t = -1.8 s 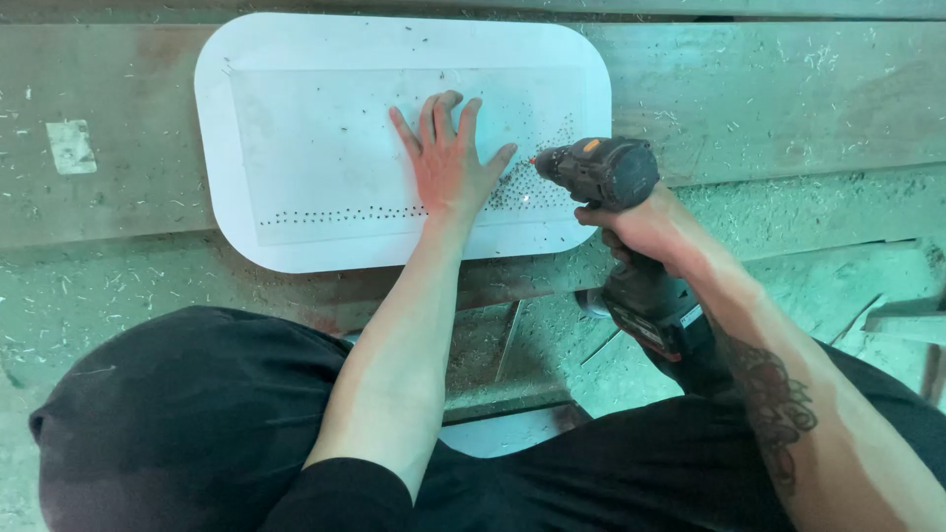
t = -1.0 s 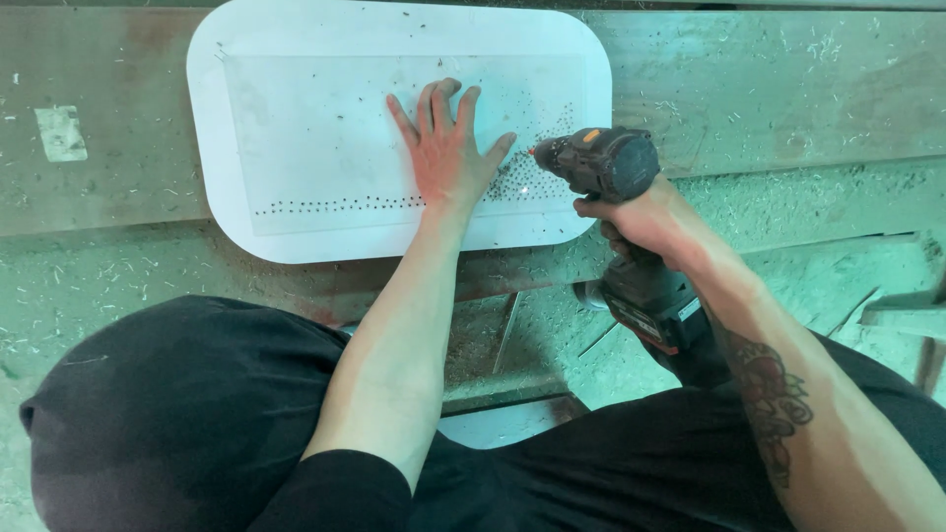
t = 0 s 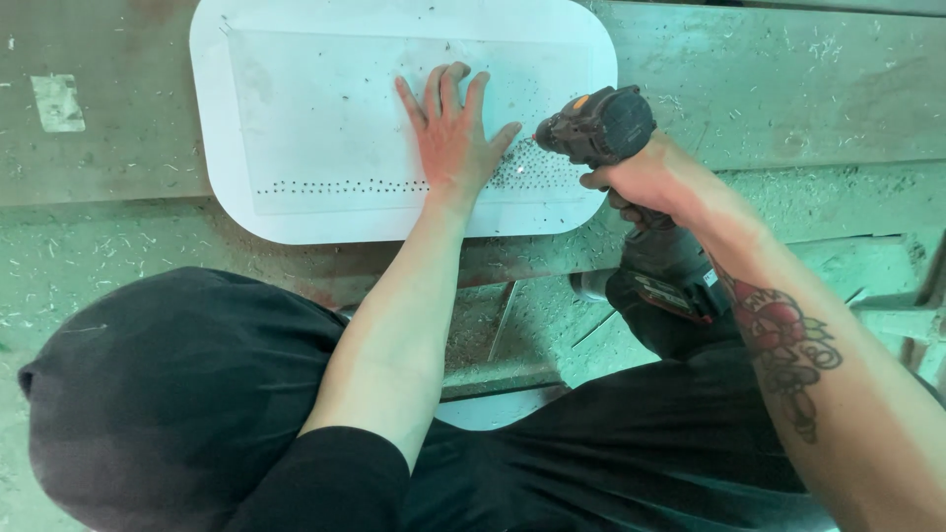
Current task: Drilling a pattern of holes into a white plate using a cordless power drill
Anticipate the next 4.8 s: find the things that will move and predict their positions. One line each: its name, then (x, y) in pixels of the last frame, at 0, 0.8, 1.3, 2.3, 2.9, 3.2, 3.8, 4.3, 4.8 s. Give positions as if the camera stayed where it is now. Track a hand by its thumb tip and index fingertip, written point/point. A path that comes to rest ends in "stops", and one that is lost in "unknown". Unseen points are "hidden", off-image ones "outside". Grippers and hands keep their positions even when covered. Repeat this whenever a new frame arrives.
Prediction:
dark cordless power drill: (616, 152) (618, 153) (610, 155) (614, 175) (613, 171) (616, 164) (616, 163) (615, 171) (613, 175)
right hand: (590, 184)/(576, 140) (596, 184)/(596, 170) (584, 179)/(591, 173) (585, 196)/(593, 196) (583, 194)/(599, 203) (587, 191)/(596, 199) (590, 191)/(594, 192) (587, 197)/(598, 203) (580, 198)/(596, 204)

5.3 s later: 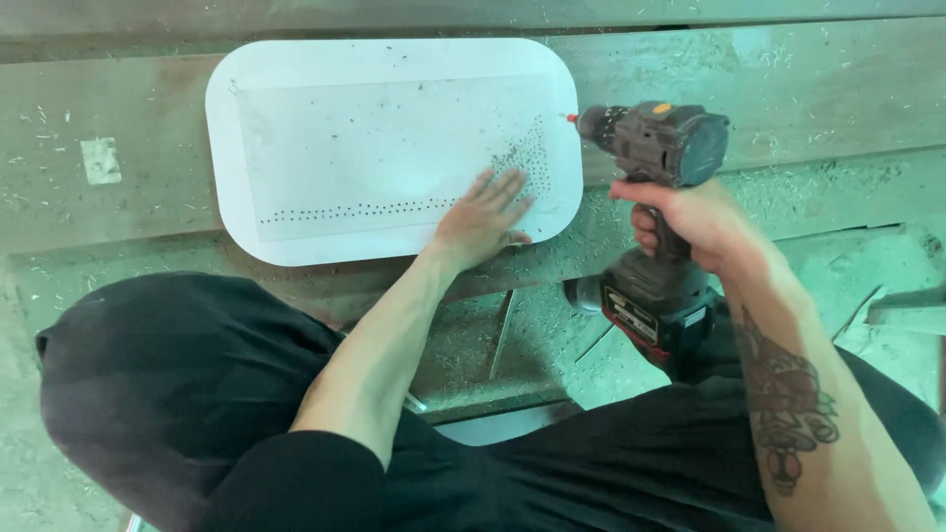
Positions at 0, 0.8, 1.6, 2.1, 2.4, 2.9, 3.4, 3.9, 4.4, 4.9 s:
dark cordless power drill: (662, 177) (602, 184) (591, 181) (589, 184) (586, 187) (577, 169) stops
left hand: (533, 240)/(535, 195) (492, 168)/(481, 125) (501, 171)/(485, 123) stops
right hand: (614, 178)/(643, 202) (567, 197)/(582, 205) (558, 199)/(563, 207) (557, 201)/(564, 208) (556, 206)/(564, 217) (554, 193)/(560, 194) (556, 189)/(562, 193) (557, 189)/(563, 187) (558, 189)/(550, 168) (559, 193)/(566, 192)

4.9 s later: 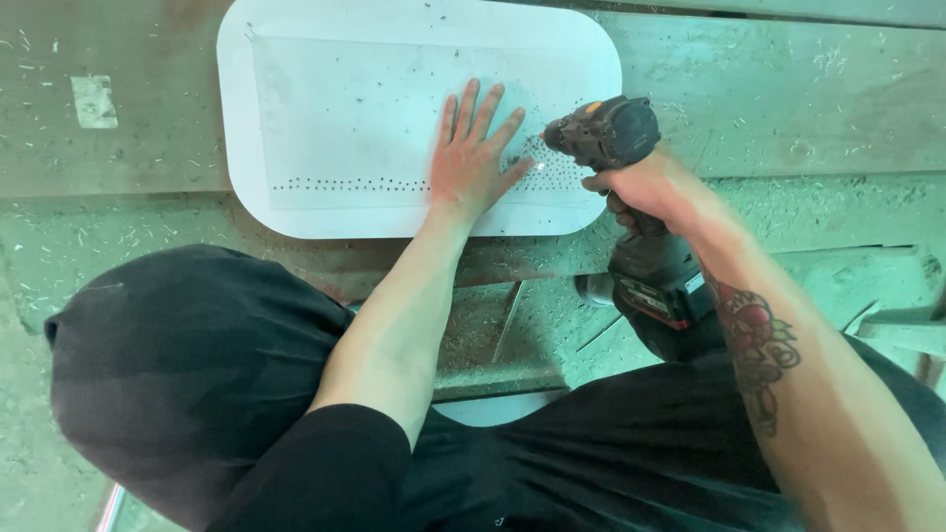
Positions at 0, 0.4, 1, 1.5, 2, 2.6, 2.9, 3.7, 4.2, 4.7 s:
dark cordless power drill: (621, 158) (622, 166) (626, 173) (625, 177) (622, 171) (617, 148) (619, 152) (622, 160) (614, 167) (620, 176)
right hand: (593, 183)/(600, 183) (588, 186)/(588, 194) (592, 192)/(594, 201) (591, 194)/(594, 203) (592, 191)/(599, 198) (592, 174)/(602, 183) (591, 179)/(604, 189) (594, 185)/(601, 190) (589, 191)/(595, 189) (588, 195)/(600, 199)

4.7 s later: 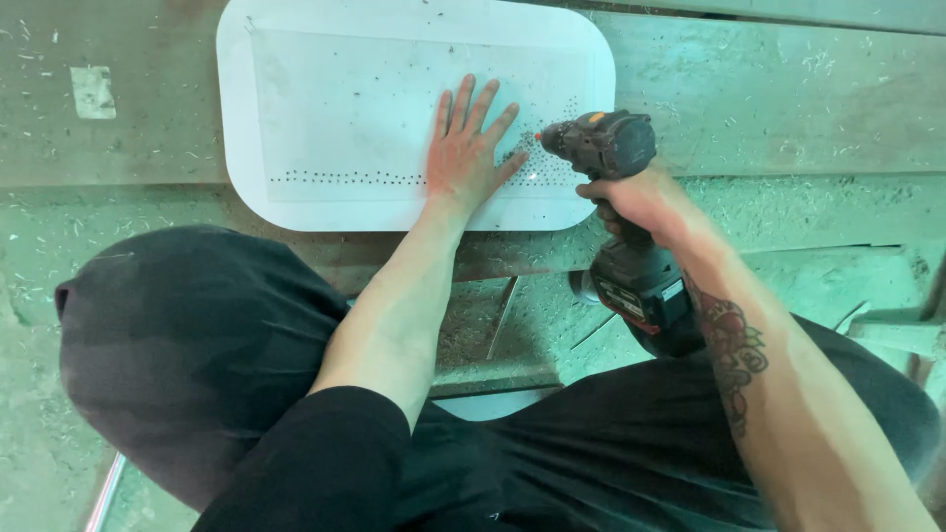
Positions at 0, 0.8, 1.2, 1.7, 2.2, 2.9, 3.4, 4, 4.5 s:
dark cordless power drill: (616, 171) (616, 169) (644, 140) (615, 156) (616, 158) (615, 160) (616, 161) (612, 139) (609, 138)
right hand: (585, 191)/(597, 195) (585, 186)/(591, 192) (596, 149)/(608, 154) (576, 168)/(593, 174) (585, 177)/(590, 181) (584, 178)/(586, 184) (581, 176)/(589, 184) (586, 164)/(588, 166) (584, 165)/(591, 169)

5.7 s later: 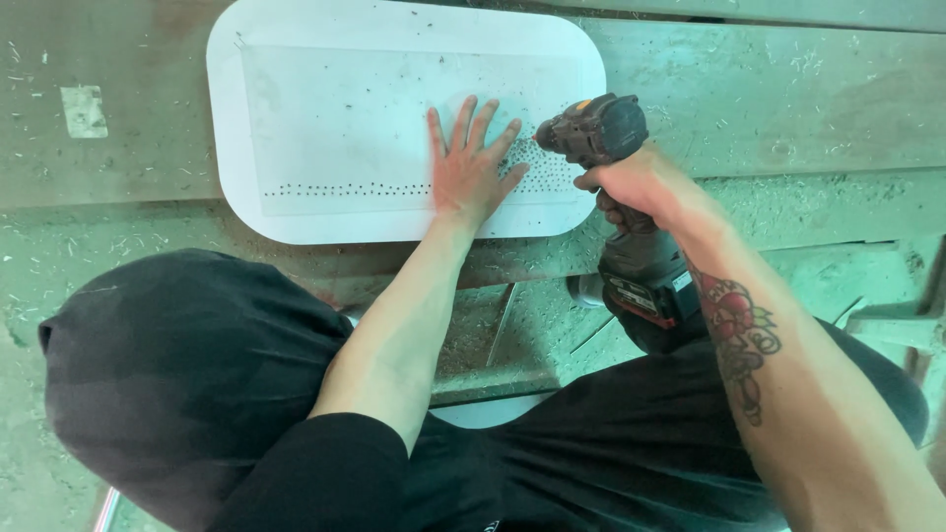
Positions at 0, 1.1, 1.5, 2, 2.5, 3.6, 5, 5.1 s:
dark cordless power drill: (608, 157) (601, 161) (597, 167) (653, 140) (643, 148) (606, 165) (604, 140) (603, 139)
left hand: (528, 165)/(518, 118) (524, 165)/(515, 127) (522, 165)/(514, 125) (538, 167)/(508, 117) (516, 150)/(500, 107) (523, 155)/(516, 116) stops
right hand: (583, 181)/(590, 190) (568, 180)/(582, 189) (568, 178)/(584, 185) (607, 140)/(623, 159) (601, 152)/(613, 166) (567, 181)/(575, 189) (582, 167)/(588, 171) (581, 168)/(588, 173)

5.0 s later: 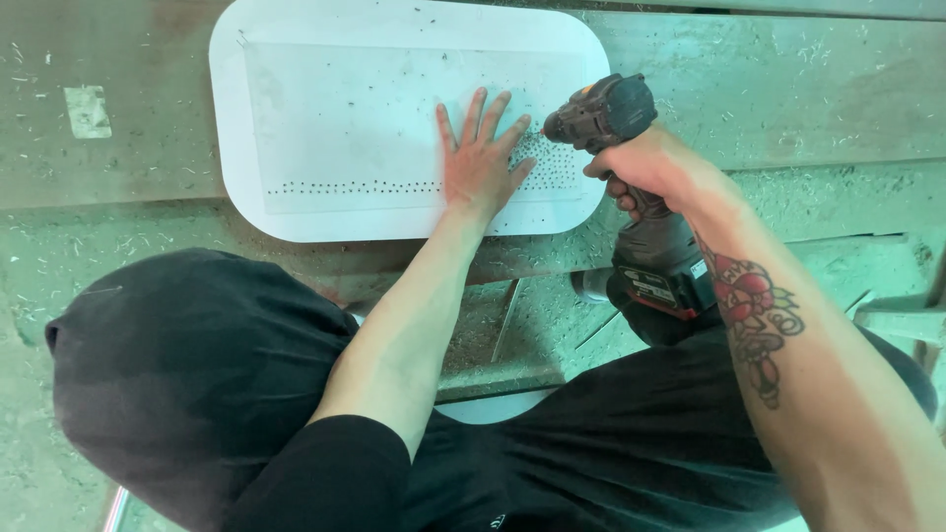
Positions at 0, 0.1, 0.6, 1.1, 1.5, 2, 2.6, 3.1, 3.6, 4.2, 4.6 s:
dark cordless power drill: (616, 142) (616, 141) (619, 147) (613, 151) (614, 156) (606, 158) (743, 151) (654, 169) (667, 114) (621, 140) (637, 126)
left hand: (534, 159)/(527, 115) (534, 160)/(527, 115) (533, 159)/(526, 115) (532, 159)/(525, 113) (533, 159)/(528, 119) (532, 158)/(526, 119) (578, 187)/(543, 206) (517, 150)/(495, 108) (526, 159)/(508, 113) (525, 151)/(508, 113) (527, 151)/(516, 109)
right hand: (594, 170)/(600, 174) (593, 171)/(600, 176) (593, 173)/(598, 181) (589, 176)/(599, 179) (589, 174)/(595, 183) (575, 171)/(586, 187) (690, 149)/(687, 145) (610, 171)/(622, 189) (620, 127)/(651, 153) (589, 165)/(617, 186) (602, 148)/(630, 161)

